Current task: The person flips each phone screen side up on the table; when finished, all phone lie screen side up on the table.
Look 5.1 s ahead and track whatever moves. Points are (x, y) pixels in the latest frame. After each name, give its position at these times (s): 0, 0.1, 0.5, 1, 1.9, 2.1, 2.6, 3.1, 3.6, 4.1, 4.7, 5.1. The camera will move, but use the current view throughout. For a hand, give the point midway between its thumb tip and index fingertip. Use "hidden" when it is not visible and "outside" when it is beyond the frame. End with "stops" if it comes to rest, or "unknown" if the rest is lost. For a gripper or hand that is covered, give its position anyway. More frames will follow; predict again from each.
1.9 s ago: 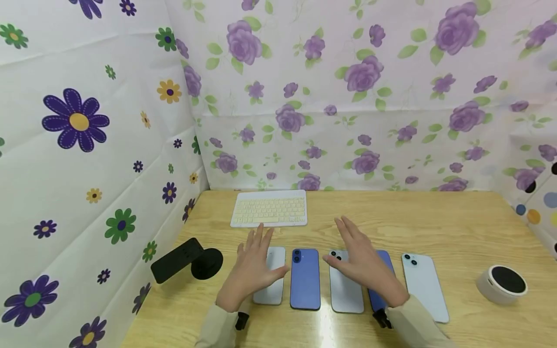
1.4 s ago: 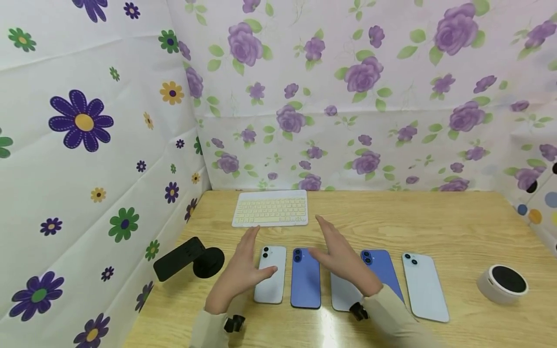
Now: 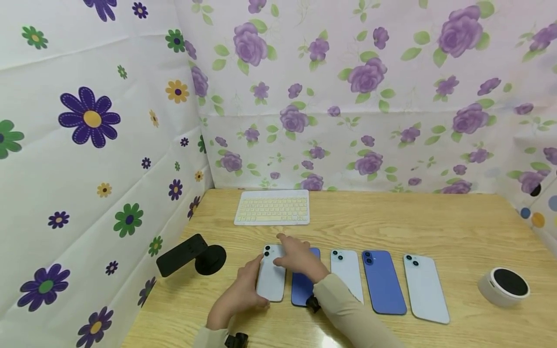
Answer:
left hand: (265, 276) (265, 277) (264, 277) (265, 277) (266, 275) (271, 271) (268, 264) (268, 262) (265, 259) (266, 258) (258, 262) (254, 265)
right hand: (272, 245) (271, 245) (270, 247) (271, 248) (278, 240) (277, 240) (276, 242) (274, 242) (270, 247) (265, 253) (270, 260) (273, 261)

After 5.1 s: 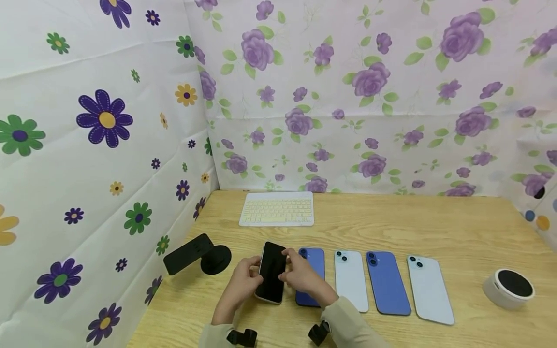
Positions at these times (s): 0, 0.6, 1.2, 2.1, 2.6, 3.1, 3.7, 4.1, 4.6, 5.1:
left hand: (259, 265) (261, 269) (263, 273) (265, 263) (272, 250) (293, 259) (301, 277) stops
right hand: (277, 261) (273, 272) (276, 276) (274, 270) (294, 256) (308, 252) (307, 250) (306, 248) (310, 243) (314, 237)

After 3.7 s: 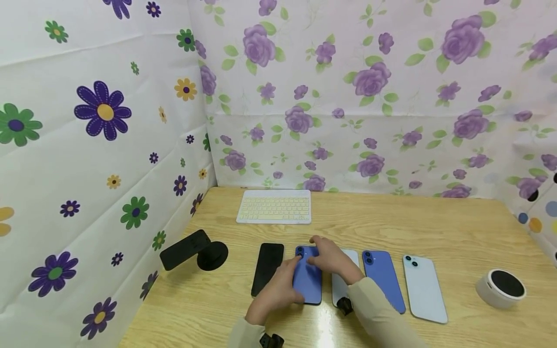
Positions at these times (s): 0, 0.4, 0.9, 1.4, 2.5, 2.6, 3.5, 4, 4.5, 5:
left hand: (298, 275) (298, 279) (296, 278) (298, 278) (303, 263) (302, 261) (297, 263) (294, 267) (295, 273) (289, 267)
right hand: (304, 249) (303, 247) (307, 241) (311, 235) (307, 241) (304, 243) (299, 263) (303, 269) (305, 271) (308, 268)

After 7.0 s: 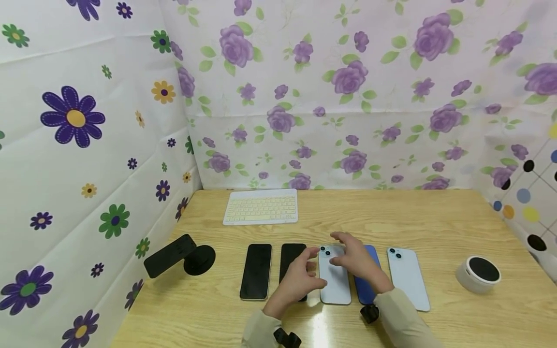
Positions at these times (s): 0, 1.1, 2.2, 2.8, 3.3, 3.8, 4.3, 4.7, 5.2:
left hand: (319, 262) (324, 280) (322, 279) (335, 269) (331, 266) (324, 261) (323, 259) (320, 265) (315, 267)
right hand: (325, 244) (330, 243) (330, 237) (329, 237) (328, 238) (322, 249) (322, 252) (324, 260) (328, 264)

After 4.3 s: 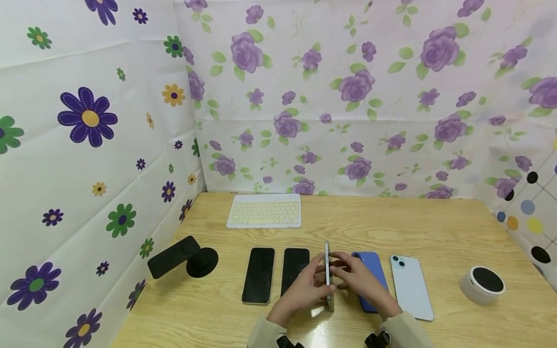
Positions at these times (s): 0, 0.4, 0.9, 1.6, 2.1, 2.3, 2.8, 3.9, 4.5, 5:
left hand: (326, 264) (323, 270) (319, 272) (318, 269) (322, 267) (322, 266) (332, 257) (368, 284) (367, 288) (366, 289)
right hand: (325, 257) (328, 265) (331, 269) (332, 268) (334, 267) (337, 260) (345, 245) (362, 253) (362, 256) (361, 258)

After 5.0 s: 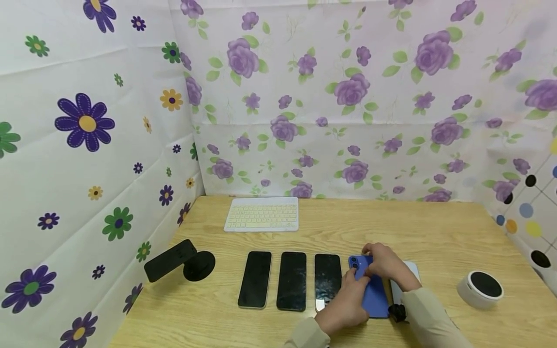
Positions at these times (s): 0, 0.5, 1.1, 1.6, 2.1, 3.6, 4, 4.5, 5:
left hand: (363, 293) (364, 293) (368, 287) (371, 274) (364, 270) (357, 274) (354, 279) (349, 269) (349, 269)
right hand: (359, 261) (361, 258) (367, 251) (365, 247) (361, 246) (359, 271) (363, 276) stops

